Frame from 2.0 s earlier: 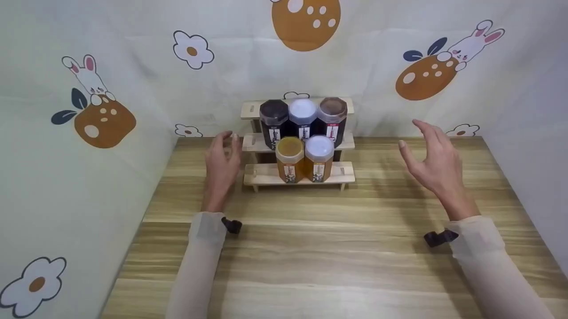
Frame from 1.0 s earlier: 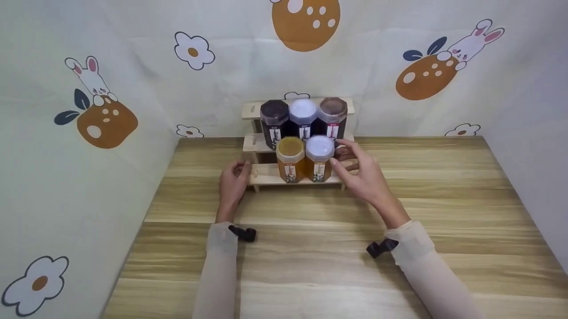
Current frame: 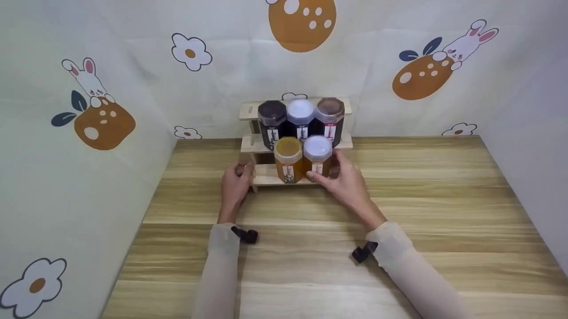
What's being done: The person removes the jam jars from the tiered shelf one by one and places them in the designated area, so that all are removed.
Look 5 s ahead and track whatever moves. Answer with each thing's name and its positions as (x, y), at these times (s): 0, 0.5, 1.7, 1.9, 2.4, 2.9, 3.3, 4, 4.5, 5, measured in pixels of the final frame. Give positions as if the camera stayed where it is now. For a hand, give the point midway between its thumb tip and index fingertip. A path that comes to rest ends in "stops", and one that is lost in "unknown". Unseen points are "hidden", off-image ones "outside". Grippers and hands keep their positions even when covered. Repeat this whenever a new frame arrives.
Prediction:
orange jam jar with white lid: (317, 159) (320, 159) (374, 153) (373, 151) (371, 136) (369, 134) stops
right hand: (314, 165) (315, 167) (370, 160) (370, 157) (367, 143) (367, 139) (367, 141) (373, 135) (352, 133) (315, 148)

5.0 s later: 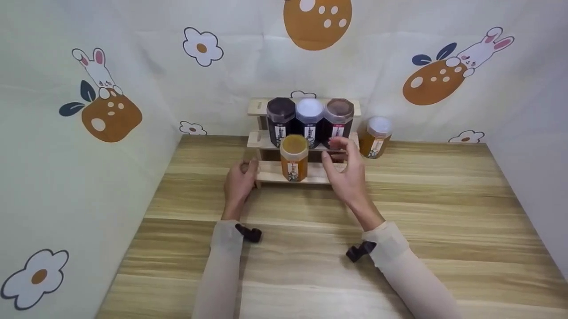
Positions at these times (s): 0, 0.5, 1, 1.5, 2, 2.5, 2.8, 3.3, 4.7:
orange jam jar with yellow lid: (294, 158) (294, 158) (293, 157) (294, 158) (297, 160) (332, 162) (355, 160) (389, 150) (402, 140)
right hand: (323, 149) (300, 154) (289, 158) (290, 159) (294, 161) (327, 164) (352, 162) (386, 151) (399, 140)

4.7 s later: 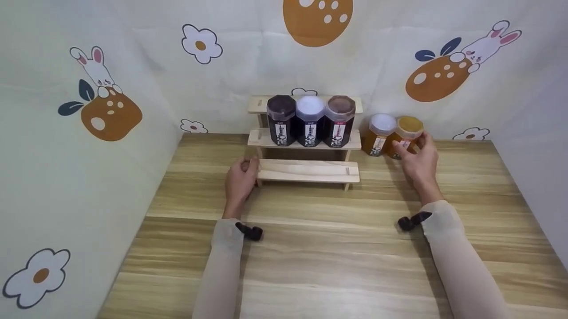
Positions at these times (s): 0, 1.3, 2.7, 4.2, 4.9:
dark red jam jar with brown lid: (338, 121) (338, 121) (339, 120) (368, 126) (386, 141)
right hand: (402, 138) (407, 131) (338, 124) (361, 134) (380, 146)

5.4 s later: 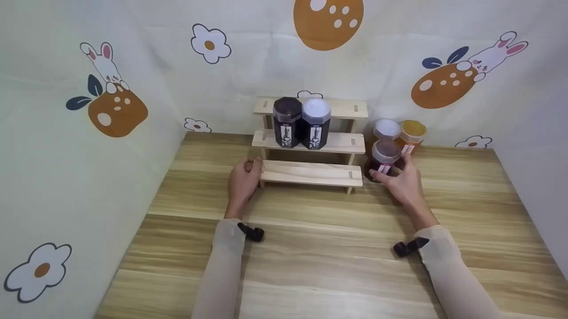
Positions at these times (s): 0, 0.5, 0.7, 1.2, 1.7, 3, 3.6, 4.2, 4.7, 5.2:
dark jam jar with white lid: (315, 124) (315, 124) (315, 124) (315, 124) (315, 124) (315, 124) (315, 123) (319, 127) (332, 140) (363, 144)
right hand: (378, 165) (379, 163) (379, 163) (380, 161) (386, 147) (324, 137) (313, 133) (318, 137) (328, 150) (360, 153)

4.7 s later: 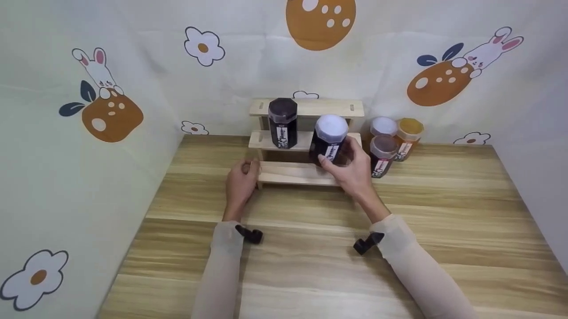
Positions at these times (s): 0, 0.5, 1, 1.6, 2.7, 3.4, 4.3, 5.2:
dark jam jar with white lid: (328, 140) (360, 143) (419, 138) (427, 149) (409, 160) stops
right hand: (325, 150) (356, 153) (411, 147) (421, 155) (407, 167) (405, 165) (412, 150) (336, 141)

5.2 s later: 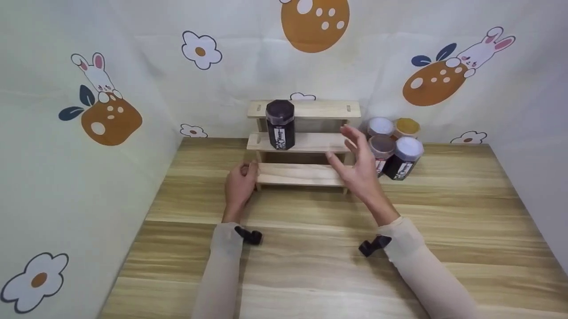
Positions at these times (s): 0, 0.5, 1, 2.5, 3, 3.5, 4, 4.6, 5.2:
dark jam jar with black lid: (280, 125) (280, 125) (281, 124) (367, 120) (430, 126) (452, 142) (435, 158) (432, 161) (431, 160)
right hand: (333, 142) (293, 136) (279, 135) (360, 130) (423, 135) (443, 148) (432, 163) (429, 166) (426, 166)

